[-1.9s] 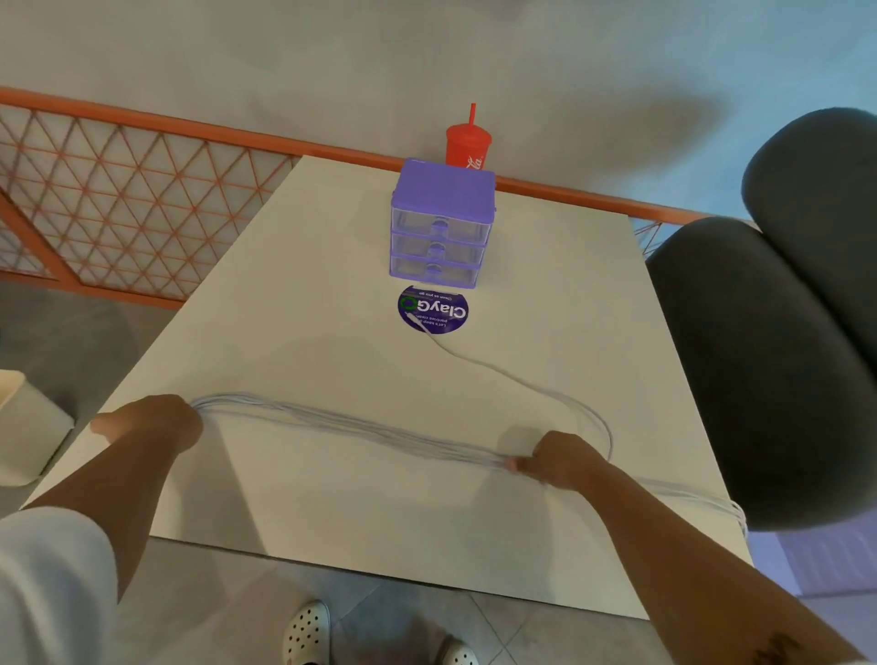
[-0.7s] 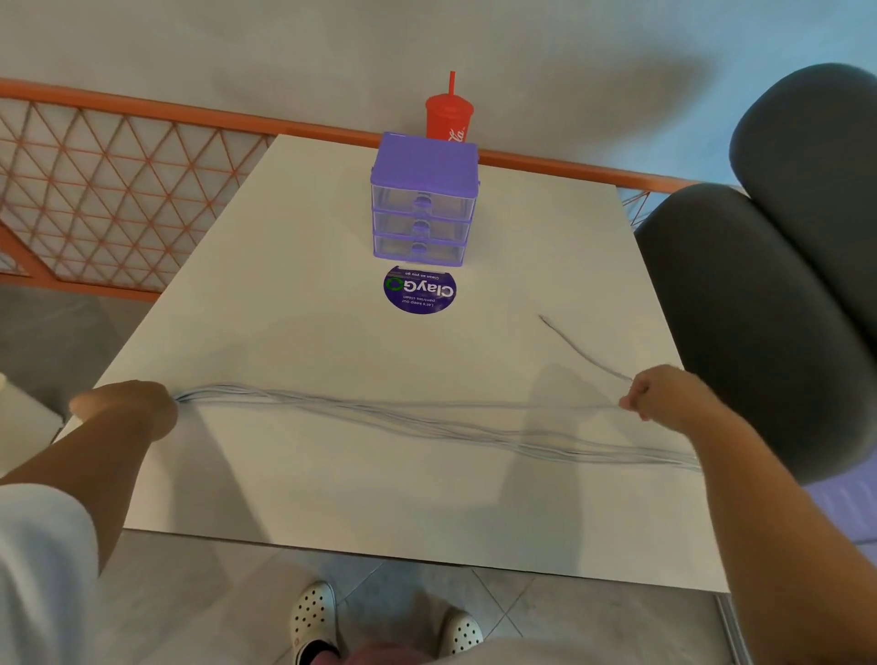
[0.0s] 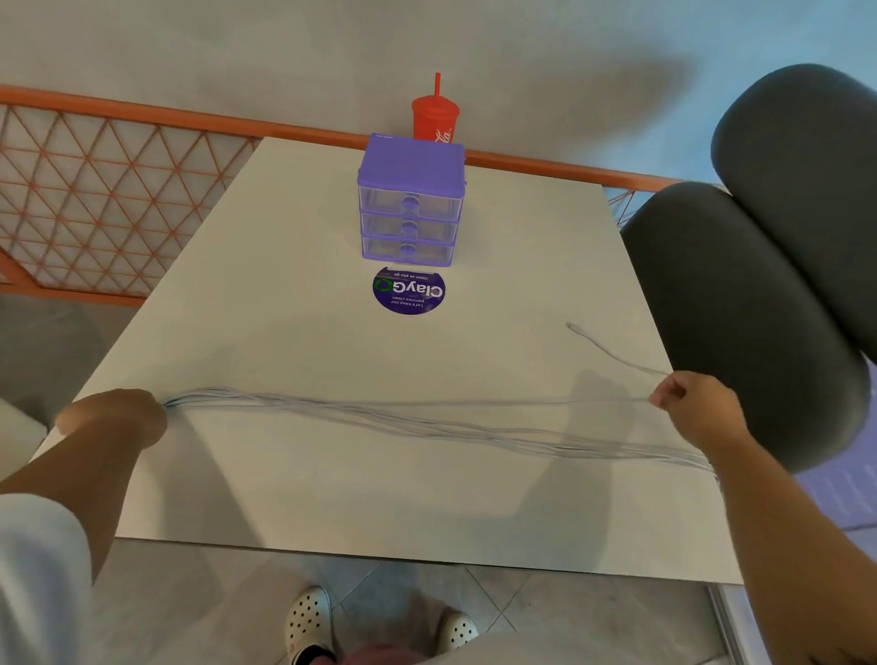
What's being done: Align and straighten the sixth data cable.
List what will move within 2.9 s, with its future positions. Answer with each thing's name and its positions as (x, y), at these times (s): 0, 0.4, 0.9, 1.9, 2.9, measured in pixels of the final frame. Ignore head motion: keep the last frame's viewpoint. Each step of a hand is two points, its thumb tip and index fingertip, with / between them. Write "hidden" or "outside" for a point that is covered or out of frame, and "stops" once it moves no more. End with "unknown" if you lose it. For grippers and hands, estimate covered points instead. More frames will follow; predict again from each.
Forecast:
bundle of white data cables: (418, 426) (419, 426) (416, 424) (396, 382) (359, 376)
left hand: (138, 413)/(130, 413) (138, 414)/(122, 417) (141, 412)/(130, 414) (169, 343)/(160, 351) (167, 304)/(139, 324)
right hand: (666, 398)/(655, 403) (658, 428)/(663, 438) (662, 436)/(679, 430) (641, 437)/(638, 417) (372, 338)/(362, 335)

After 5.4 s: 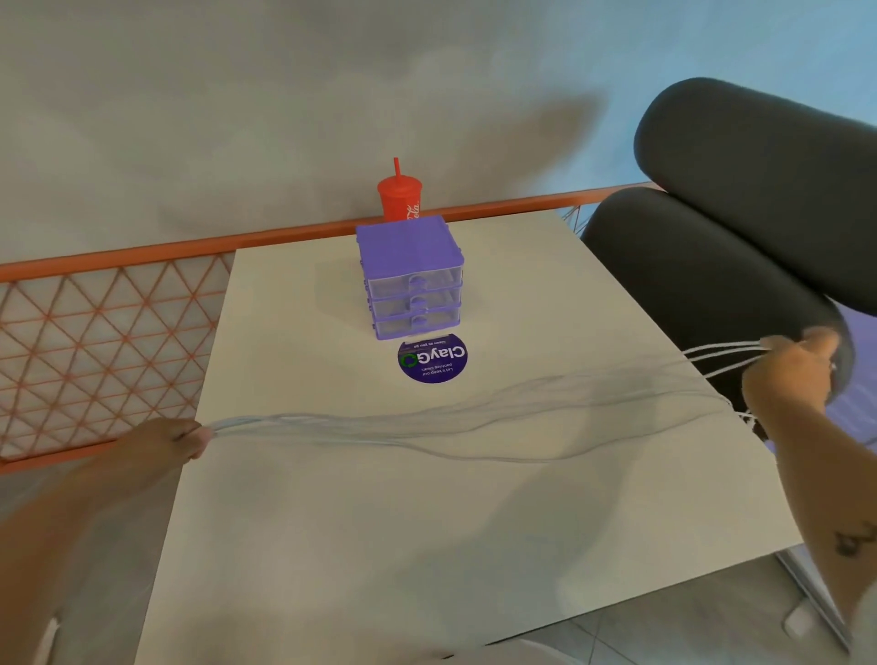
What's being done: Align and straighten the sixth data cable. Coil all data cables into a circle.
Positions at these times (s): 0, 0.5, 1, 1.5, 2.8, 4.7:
bundle of white data cables: (480, 415) (468, 422) (476, 422) (475, 413) (516, 434) (481, 442)
left hand: (201, 433)/(185, 460) (203, 417)/(184, 445) (214, 417)/(200, 448) (217, 408)/(205, 439) (222, 351)/(223, 385) (202, 340)/(201, 357)
right hand: (784, 358)/(808, 330) (740, 399)/(778, 384) (718, 447)/(732, 436) (748, 307)/(750, 296) (286, 389)/(298, 406) (706, 456)/(708, 415)

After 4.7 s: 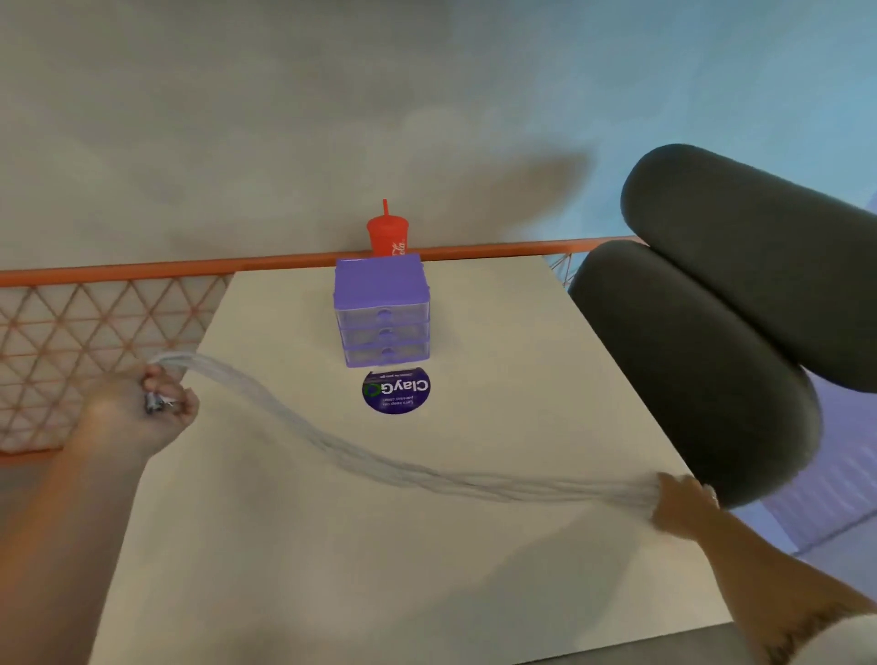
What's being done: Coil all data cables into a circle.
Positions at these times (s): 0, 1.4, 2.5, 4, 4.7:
bundle of white data cables: (411, 476) (273, 318) (339, 440) (342, 353) (349, 354)
left hand: (152, 353)/(143, 368) (181, 286)/(189, 301) (60, 422)/(86, 446) (227, 334)/(255, 348) (239, 347)/(264, 356)
right hand: (653, 515)/(662, 472) (296, 337)/(322, 359) (458, 464)/(476, 449) (401, 374)/(395, 391) (425, 373)/(434, 395)

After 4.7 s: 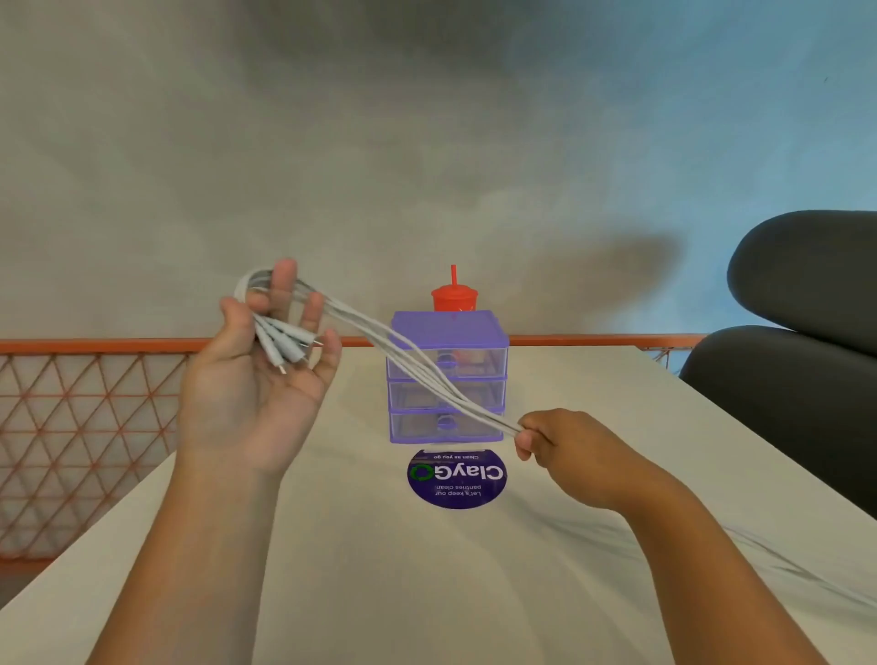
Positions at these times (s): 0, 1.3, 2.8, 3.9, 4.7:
bundle of white data cables: (397, 350) (470, 381) (480, 385) (486, 382) (489, 382)
left hand: (234, 288)/(266, 298) (470, 392)/(463, 447) (452, 405)/(451, 455) (500, 390)/(504, 370) (495, 387)/(486, 372)
right hand: (507, 423)/(522, 458) (478, 405)/(495, 443) (517, 372)/(522, 379) (500, 375)/(504, 387) (492, 386)/(499, 382)

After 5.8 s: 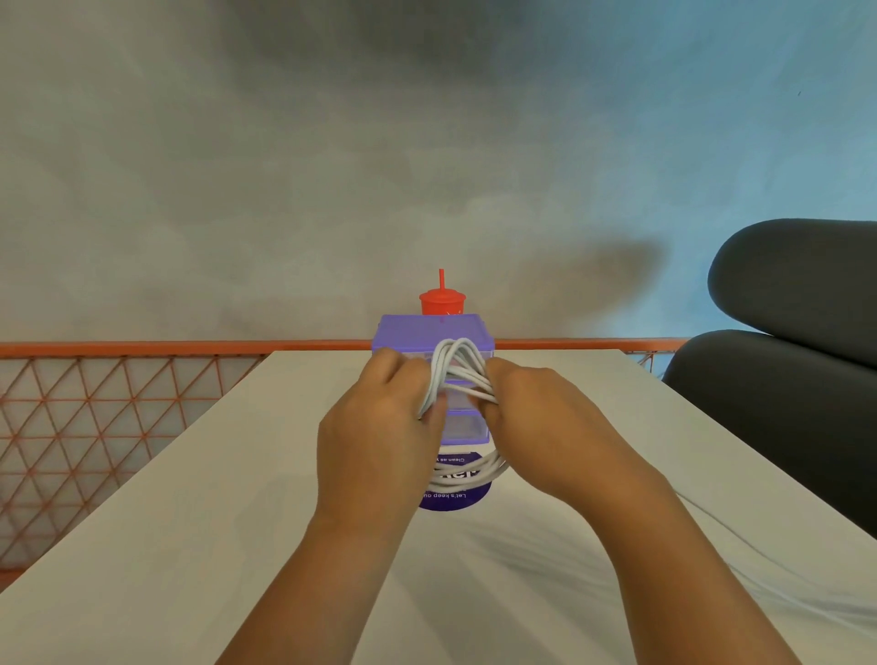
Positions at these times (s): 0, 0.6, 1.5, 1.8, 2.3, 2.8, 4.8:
bundle of white data cables: (460, 381) (472, 401) (471, 397) (467, 416) (485, 431) (509, 391) (447, 459)
left hand: (444, 397)/(423, 402) (471, 400)/(445, 391) (433, 386)/(450, 382) (442, 428)/(477, 414) (477, 384)/(468, 474) (449, 416)/(470, 391) (394, 326)/(371, 376)
right hand: (470, 388)/(478, 398) (506, 359)/(469, 340) (491, 371)/(470, 380) (486, 369)/(467, 380) (504, 384)/(474, 384) (549, 348)/(541, 358) (419, 446)/(404, 437)

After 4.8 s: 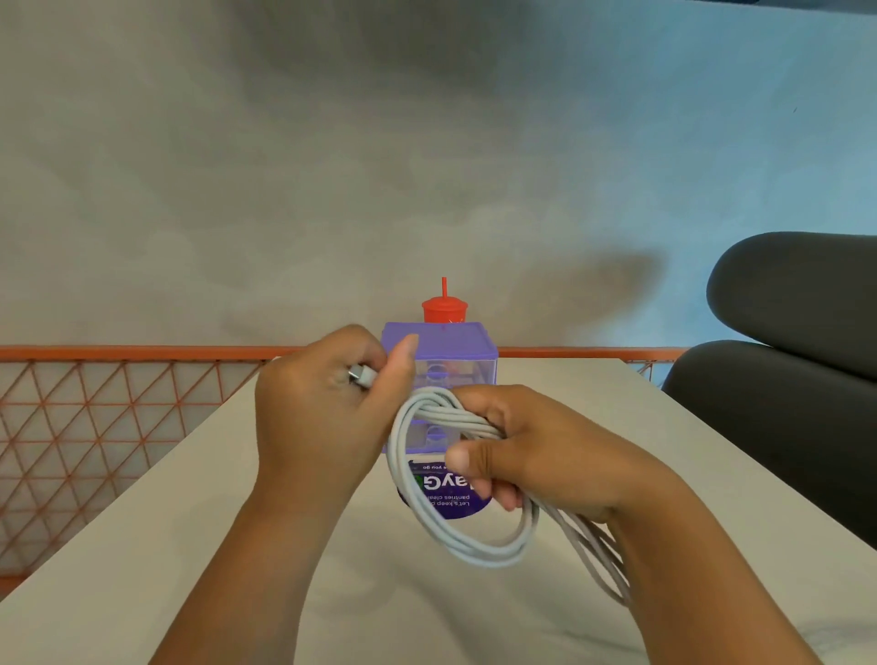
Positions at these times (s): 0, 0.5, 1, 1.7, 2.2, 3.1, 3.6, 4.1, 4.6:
bundle of white data cables: (459, 466) (459, 482) (485, 528) (466, 502) (475, 433) (535, 454) (526, 453) (488, 416) (466, 429)
right hand: (431, 453)/(416, 445) (424, 412)/(438, 456) (445, 495)/(460, 461) (452, 469)/(474, 433) (493, 413)/(482, 419) (510, 419)/(512, 377) (496, 397)/(478, 393) (492, 394)/(481, 376) (488, 386)/(475, 415)

